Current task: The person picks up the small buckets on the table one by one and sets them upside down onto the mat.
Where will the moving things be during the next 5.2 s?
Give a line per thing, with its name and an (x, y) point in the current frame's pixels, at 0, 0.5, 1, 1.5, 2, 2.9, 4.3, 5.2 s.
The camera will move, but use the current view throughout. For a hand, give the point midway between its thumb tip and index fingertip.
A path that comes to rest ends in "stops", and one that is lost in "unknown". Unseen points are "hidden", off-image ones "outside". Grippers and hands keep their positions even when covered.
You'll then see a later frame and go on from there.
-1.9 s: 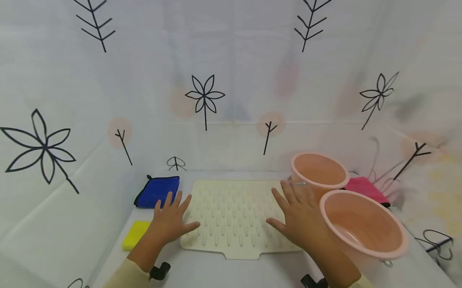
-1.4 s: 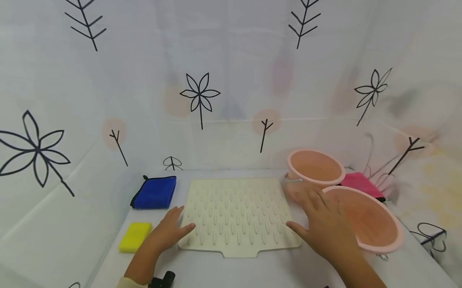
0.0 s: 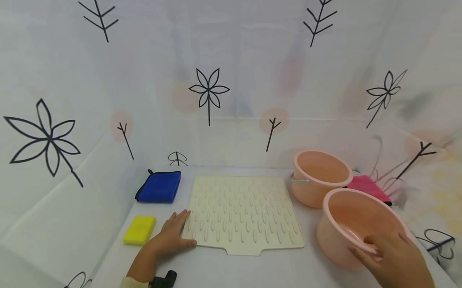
small pink plastic bucket: (362, 227) (361, 227) (357, 230) (345, 224) (324, 217) (287, 205) (254, 199) (252, 201)
right hand: (363, 250) (363, 254) (360, 255) (350, 255) (336, 245) (302, 234) (281, 227) (274, 220)

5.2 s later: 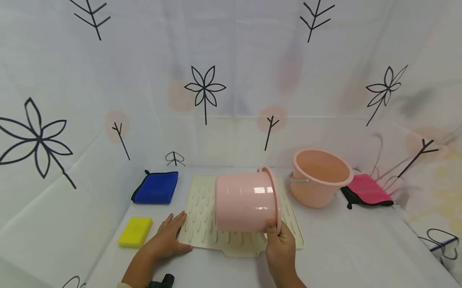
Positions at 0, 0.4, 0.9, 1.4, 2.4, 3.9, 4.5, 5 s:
small pink plastic bucket: (248, 202) (248, 202) (250, 203) (244, 205) (239, 208) (220, 201) (199, 193) (181, 191)
left hand: (196, 232) (196, 223) (220, 206) (223, 207) (218, 205) (200, 198) (180, 191) (160, 189)
right hand: (272, 220) (274, 221) (276, 221) (271, 223) (263, 228) (294, 228) (298, 241) (299, 239)

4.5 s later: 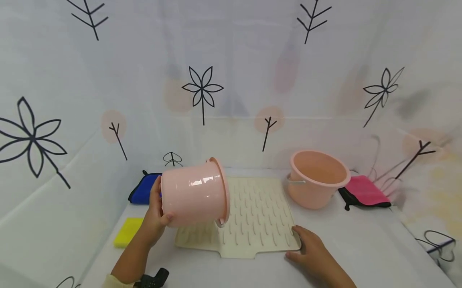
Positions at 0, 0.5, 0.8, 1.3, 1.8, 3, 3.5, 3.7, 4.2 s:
small pink plastic bucket: (196, 194) (177, 191) (165, 184) (172, 186) (201, 192) (207, 195) stops
left hand: (176, 191) (156, 189) (144, 182) (157, 179) (196, 189) (223, 179) stops

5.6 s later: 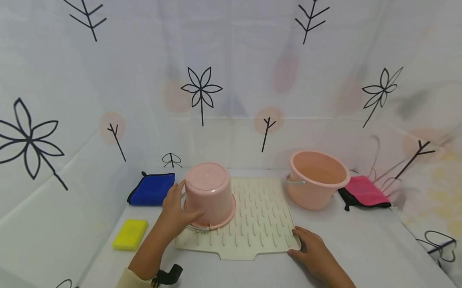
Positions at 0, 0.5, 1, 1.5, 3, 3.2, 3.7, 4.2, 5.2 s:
left hand: (200, 196) (192, 217) (192, 235) stops
right hand: (295, 243) (295, 243) (295, 243) (295, 243) (305, 192) (307, 185) (303, 176) (302, 188) (306, 195)

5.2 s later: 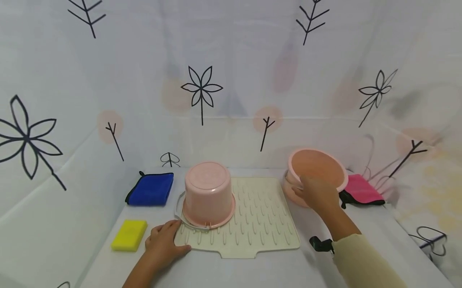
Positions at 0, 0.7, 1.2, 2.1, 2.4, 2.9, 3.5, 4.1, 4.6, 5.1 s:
small pink plastic bucket: (315, 178) (313, 175) (306, 175) (290, 185) (287, 191) (289, 197) (289, 200) (286, 202) stops
left hand: (192, 237) (192, 236) (193, 236) (193, 236) (193, 235) (193, 236) (190, 216) (249, 210) (262, 200) (267, 205)
right hand: (304, 193) (306, 194) (305, 197) (305, 205) (306, 205) (311, 209) (315, 208) (312, 209) stops

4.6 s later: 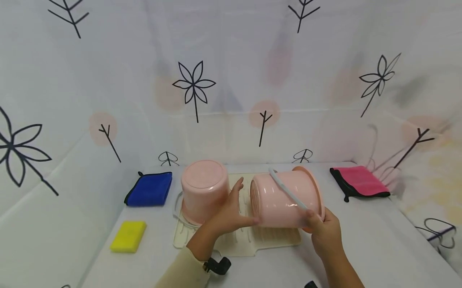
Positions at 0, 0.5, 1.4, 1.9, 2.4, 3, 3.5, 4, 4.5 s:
small pink plastic bucket: (287, 198) (285, 201) (286, 199) (280, 192) (273, 180) (270, 175) (264, 177) (263, 189) (268, 192)
left hand: (259, 198) (265, 203) (268, 204) (266, 197) (262, 181) (269, 171) (270, 171) (277, 176) (287, 182)
right hand: (314, 205) (312, 207) (314, 207) (317, 204) (295, 229) (297, 232) stops

